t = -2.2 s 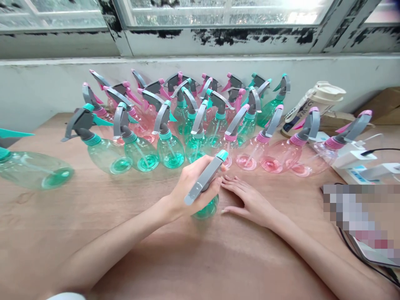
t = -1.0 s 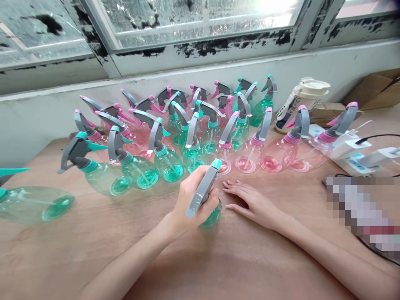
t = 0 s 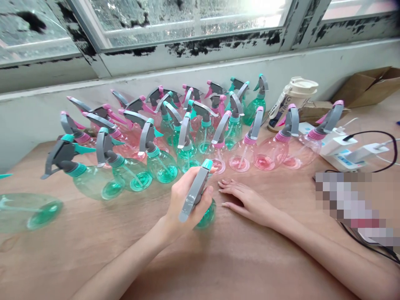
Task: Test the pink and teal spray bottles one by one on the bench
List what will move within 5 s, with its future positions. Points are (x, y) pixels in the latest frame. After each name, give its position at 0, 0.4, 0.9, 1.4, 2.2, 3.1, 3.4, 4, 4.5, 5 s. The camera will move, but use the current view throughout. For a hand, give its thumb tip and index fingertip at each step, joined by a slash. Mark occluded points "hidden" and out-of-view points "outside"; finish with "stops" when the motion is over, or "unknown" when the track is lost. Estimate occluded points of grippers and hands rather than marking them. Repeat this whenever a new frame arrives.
left hand: (211, 187)/(213, 178) (211, 189)/(214, 176) (210, 189)/(215, 175) (211, 185)/(211, 189) (208, 188)/(215, 175) (212, 187)/(211, 189) (208, 187)/(213, 173) (209, 187)/(211, 172) (211, 184)/(210, 177) (212, 187)/(212, 176)

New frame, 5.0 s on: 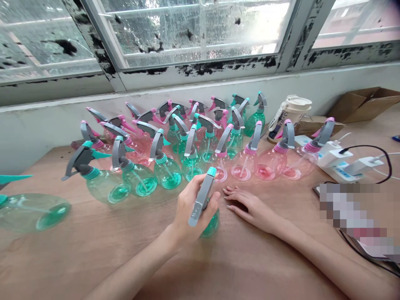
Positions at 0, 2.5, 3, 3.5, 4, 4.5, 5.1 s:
teal spray bottle: (207, 210) (69, 193) stops
teal spray bottle: (105, 181) (105, 181) (105, 190) (152, 247) (210, 220) (214, 218) (212, 218)
left hand: (216, 192)/(216, 182) (64, 228)/(51, 217) (102, 181)/(95, 182) (148, 248)/(142, 243) (225, 226)/(208, 186) (223, 203)/(229, 186) (219, 200)/(225, 199)

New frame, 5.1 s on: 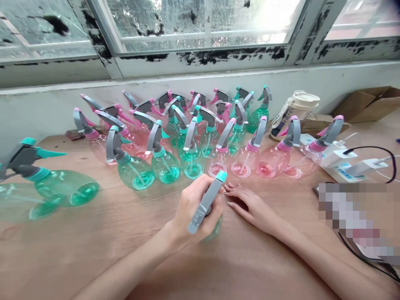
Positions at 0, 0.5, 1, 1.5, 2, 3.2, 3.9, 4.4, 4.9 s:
left hand: (218, 197)/(225, 196) (216, 198)/(224, 180) (219, 197)/(223, 180) (219, 196)/(222, 181) (220, 196)/(224, 191) (219, 198)/(223, 184) (223, 196)/(223, 196) (219, 198)/(223, 184) (220, 198)/(223, 183)

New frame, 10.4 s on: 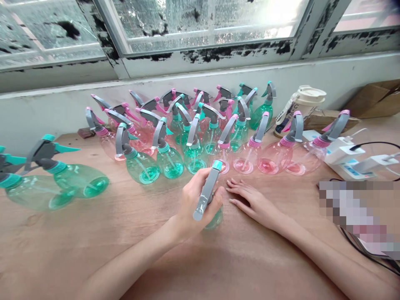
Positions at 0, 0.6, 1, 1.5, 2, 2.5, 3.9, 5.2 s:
teal spray bottle: (211, 204) (211, 205) (211, 205) (210, 205) (185, 208) (100, 210) (109, 168) (109, 168)
teal spray bottle: (140, 161) (140, 161) (140, 161) (140, 161) (140, 161) (140, 161) (140, 161) (197, 208)
left hand: (221, 189)/(222, 174) (224, 188)/(223, 183) (225, 191)/(222, 175) (222, 192)/(221, 175) (190, 212)/(188, 198) (93, 205)/(90, 201) (132, 172)/(117, 162) (209, 213)/(203, 179)

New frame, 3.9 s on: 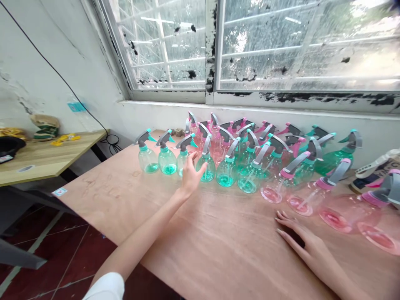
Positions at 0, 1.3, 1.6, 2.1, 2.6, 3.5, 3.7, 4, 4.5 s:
teal spray bottle: (207, 163) (251, 210) (259, 212) (262, 208) (262, 214) stops
left hand: (205, 163)/(198, 153) (267, 217)/(266, 188) (277, 214)/(289, 194) (275, 209)/(305, 202) (275, 214)/(294, 204) (277, 207)/(290, 194) (277, 207)/(293, 195) (278, 207)/(292, 198) (274, 205)/(282, 201)
right hand: (282, 234)/(276, 220) (282, 226)/(275, 214) stops

